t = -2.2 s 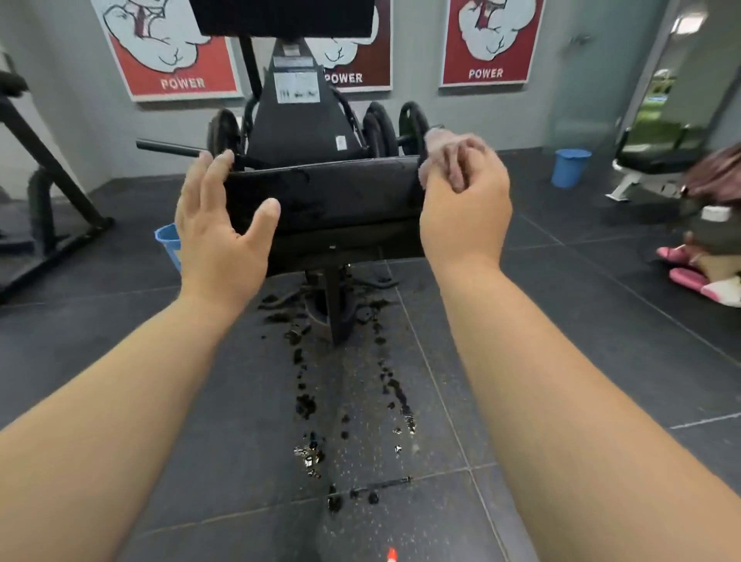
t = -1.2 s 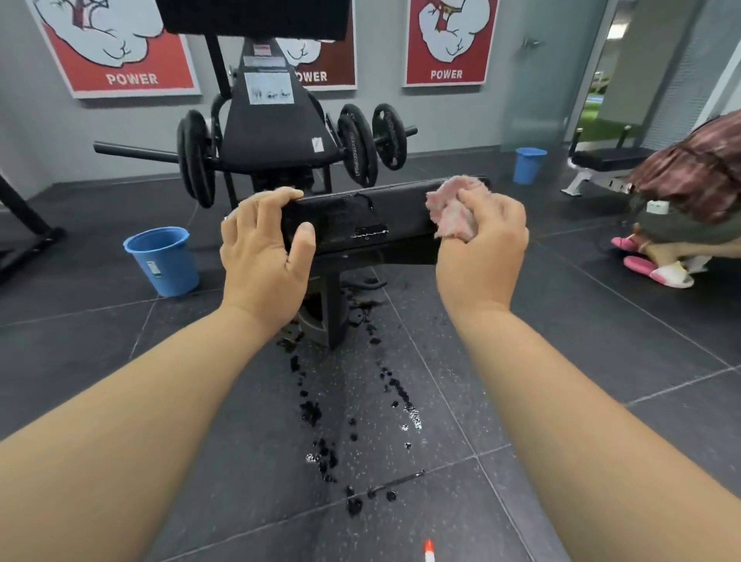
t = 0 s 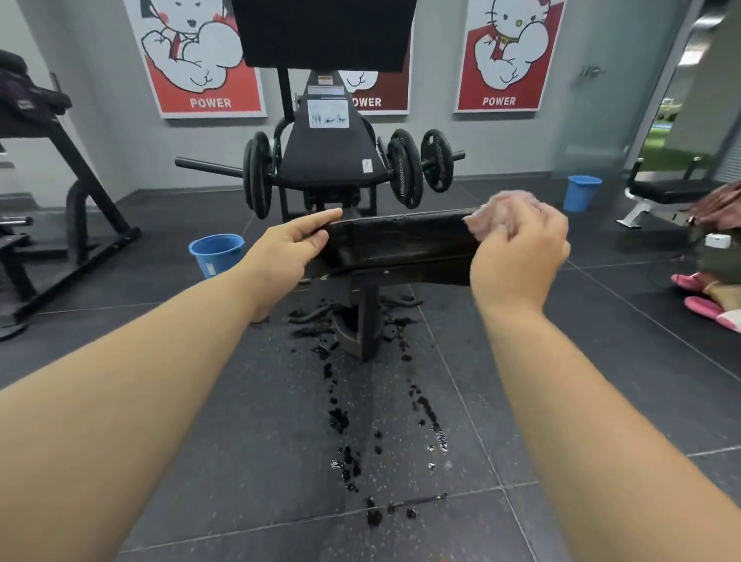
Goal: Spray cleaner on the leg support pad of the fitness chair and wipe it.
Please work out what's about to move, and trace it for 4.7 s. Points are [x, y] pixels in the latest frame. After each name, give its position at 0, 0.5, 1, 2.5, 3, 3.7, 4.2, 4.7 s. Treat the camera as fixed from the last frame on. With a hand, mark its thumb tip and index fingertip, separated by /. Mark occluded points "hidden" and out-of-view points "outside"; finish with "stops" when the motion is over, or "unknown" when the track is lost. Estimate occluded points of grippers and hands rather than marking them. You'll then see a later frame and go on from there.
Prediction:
pink cleaning cloth: [498, 213] [424, 202] [370, 237] [297, 290] [305, 277] [317, 284] [297, 348] [324, 405]
left hand: [323, 235]/[342, 213] [304, 240]/[332, 211] [366, 274]/[363, 205] [283, 289]/[294, 284] [316, 296]/[315, 272] [326, 291]/[319, 278] [293, 323]/[308, 319] [330, 388]/[324, 386]
right hand: [505, 236]/[480, 221] [437, 234]/[410, 215] [382, 240]/[385, 190] [413, 200]/[404, 210] [413, 202]/[406, 212] [414, 203]/[411, 217] [345, 315]/[340, 305] [337, 372]/[334, 371]

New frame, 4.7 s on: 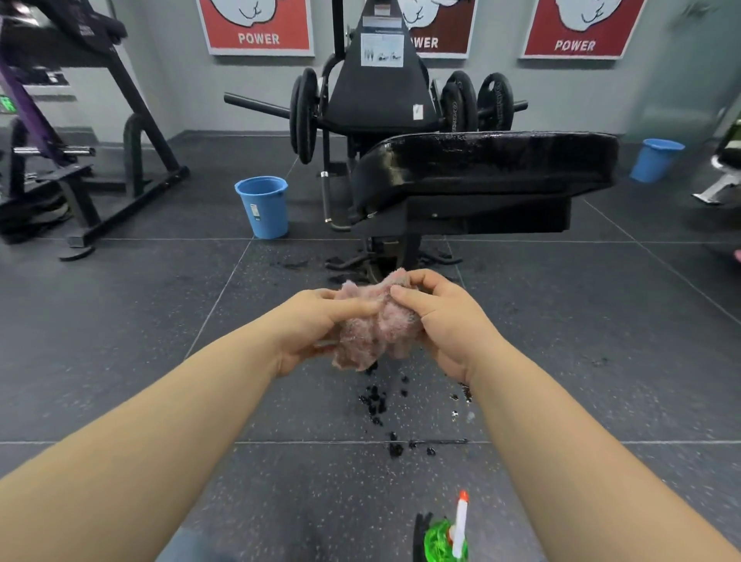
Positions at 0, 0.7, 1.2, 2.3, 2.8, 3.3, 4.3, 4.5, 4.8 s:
pink cleaning cloth: [373, 322] [557, 267] [584, 213] [603, 131] [587, 116] [609, 147] [528, 198] [433, 215] [616, 188]
left hand: [382, 304]/[373, 307] [507, 214]/[506, 187] [559, 196]/[568, 117] [480, 194]/[457, 135] [457, 205]/[460, 118] [414, 190]/[428, 131] [373, 199]/[414, 122] [355, 193]/[410, 119] [360, 199]/[403, 123]
right hand: [388, 293]/[386, 290] [565, 264]/[554, 252] [578, 207]/[595, 194] [594, 126]/[577, 138] [607, 153]/[619, 89] [637, 176]/[660, 126] [506, 210]/[503, 188] [431, 227]/[423, 227] [608, 211]/[625, 176]

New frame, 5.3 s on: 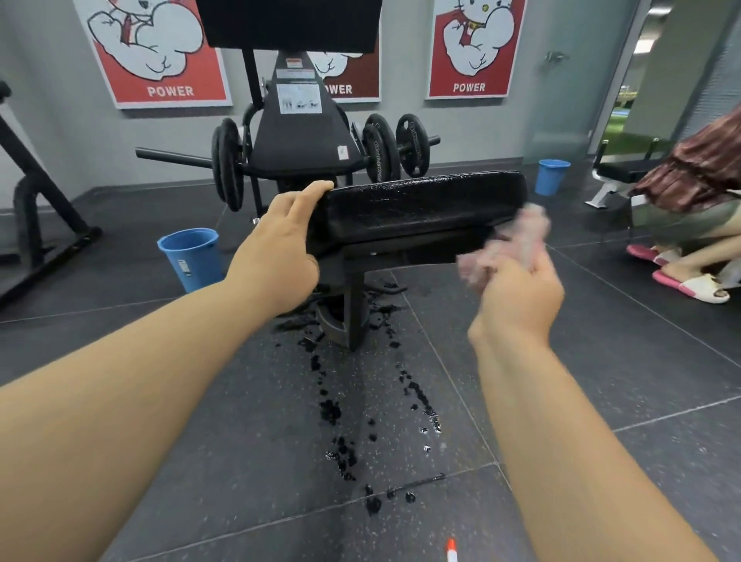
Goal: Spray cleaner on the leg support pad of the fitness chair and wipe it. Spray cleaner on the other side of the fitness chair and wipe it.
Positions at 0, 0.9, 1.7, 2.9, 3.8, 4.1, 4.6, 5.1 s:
pink cleaning cloth: [507, 247] [353, 249] [503, 228] [431, 441] [405, 539] [400, 447] [471, 50] [568, 48]
green spray bottle: [452, 550] [452, 550] [452, 550] [452, 550] outside [497, 500] [727, 18] outside
left hand: [300, 256]/[326, 179] [267, 256]/[319, 182] [324, 197]/[322, 185] [443, 451]/[431, 416] [401, 555]/[404, 522] [398, 445]/[415, 431] [456, 58]/[467, 33] [568, 53]/[557, 39]
right hand: [500, 257]/[493, 224] [373, 253]/[353, 230] [528, 232]/[512, 204] [442, 431]/[426, 434] [442, 555]/outside [485, 454]/[496, 492] [641, 122]/[669, 127] [644, 69]/[627, 81]

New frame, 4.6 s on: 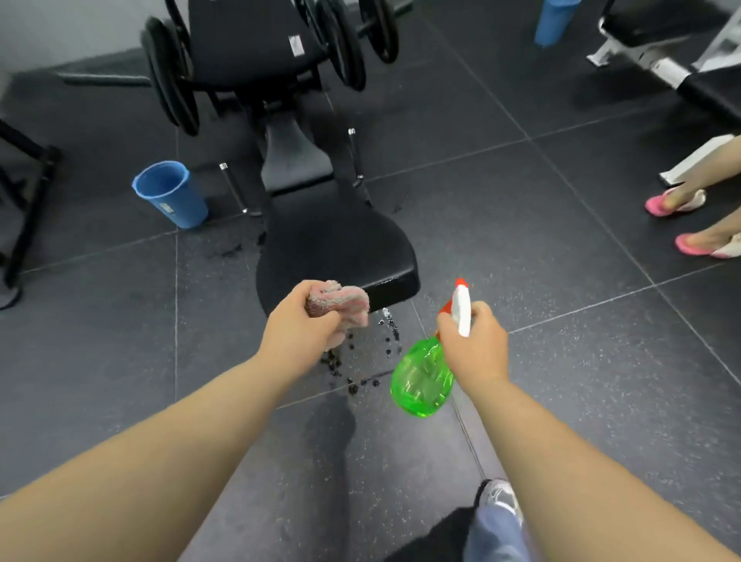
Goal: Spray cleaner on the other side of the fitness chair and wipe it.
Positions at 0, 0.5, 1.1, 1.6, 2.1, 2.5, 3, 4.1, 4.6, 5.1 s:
pink cleaning cloth: [342, 307] [441, 195] [375, 155] [386, 155] [437, 182] [415, 234] [387, 266] [420, 284] [397, 245] [377, 210]
green spray bottle: [427, 367] [569, 211] [481, 135] [465, 102] [484, 124] [448, 181] [410, 237] [451, 251] [428, 223] [402, 207]
left hand: [333, 316]/[340, 289] [439, 203]/[434, 185] [374, 158]/[365, 148] [387, 155]/[374, 153] [439, 184]/[435, 177] [417, 232]/[409, 235] [387, 265]/[384, 268] [419, 282]/[418, 286] [394, 246]/[396, 243] [374, 211]/[377, 206]
right hand: [445, 315]/[455, 325] [505, 193]/[493, 200] [438, 152]/[433, 152] [424, 131]/[423, 134] [444, 152]/[443, 155] [417, 198]/[420, 192] [385, 237]/[385, 238] [432, 252]/[437, 245] [402, 221]/[402, 219] [375, 202]/[378, 202]

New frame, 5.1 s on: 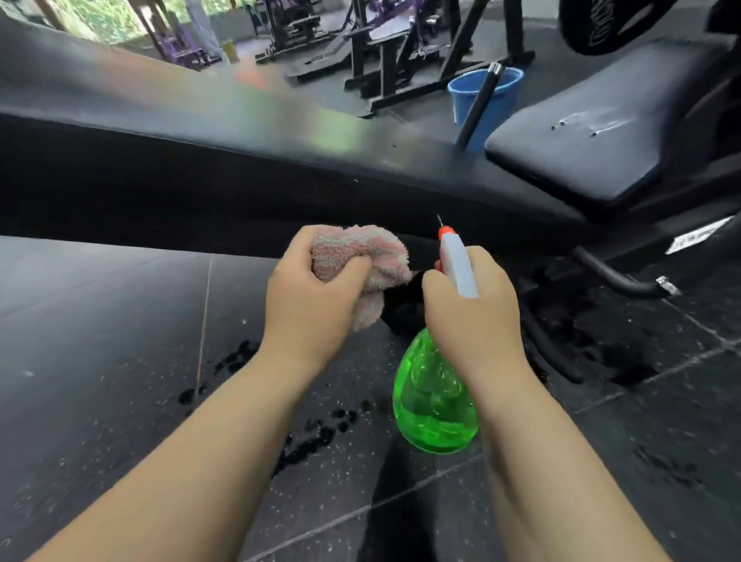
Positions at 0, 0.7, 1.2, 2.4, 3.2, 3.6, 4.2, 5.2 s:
pink cleaning cloth: [362, 262] [510, 296] [522, 331] [588, 258] [585, 246] [578, 262] [594, 249] [526, 244]
green spray bottle: [437, 373] [532, 330] [514, 424] [548, 401] stops
left hand: [361, 257]/[356, 246] [513, 297]/[508, 278] [525, 335]/[514, 307] [530, 247]/[555, 182] [534, 248]/[556, 183] [529, 251]/[553, 186] [460, 259]/[503, 179] [459, 260]/[509, 181]
right hand: [438, 270]/[448, 282] [526, 325]/[518, 313] [494, 440]/[515, 364] [599, 253]/[593, 241] [594, 234]/[587, 222] [593, 261]/[602, 248] [609, 247]/[622, 240] [521, 256]/[519, 229]

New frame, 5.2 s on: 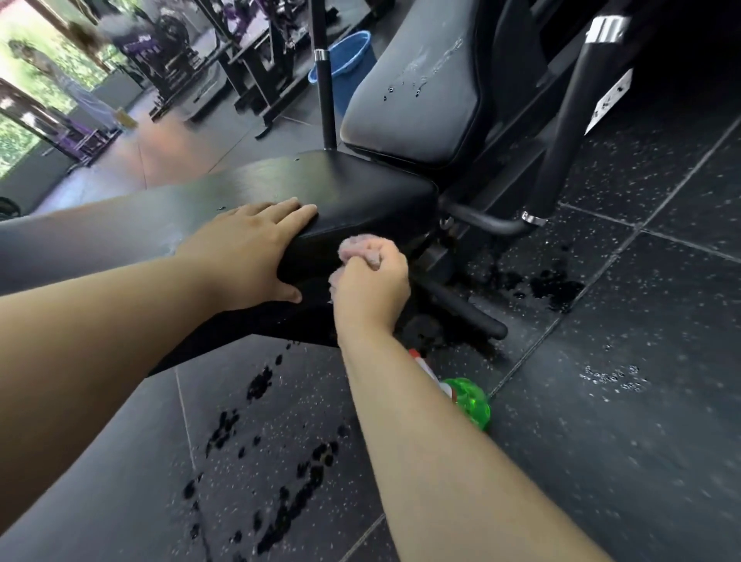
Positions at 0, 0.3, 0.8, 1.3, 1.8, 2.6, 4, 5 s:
pink cleaning cloth: [358, 255] [423, 244] [322, 269] [267, 268] [281, 274] [265, 280] [381, 256] [11, 389]
left hand: [307, 297]/[319, 198] [242, 320]/[257, 216] [246, 319]/[261, 215] [248, 319]/[259, 215] [248, 321]/[259, 215] [147, 365]/[160, 238] [222, 341]/[233, 229] outside
right hand: [360, 267]/[343, 245] [436, 242]/[433, 234] [346, 265]/[339, 247] [258, 287]/[247, 273] [277, 299]/[263, 277] [283, 290]/[265, 273] [385, 260]/[378, 252] [31, 412]/[2, 382]

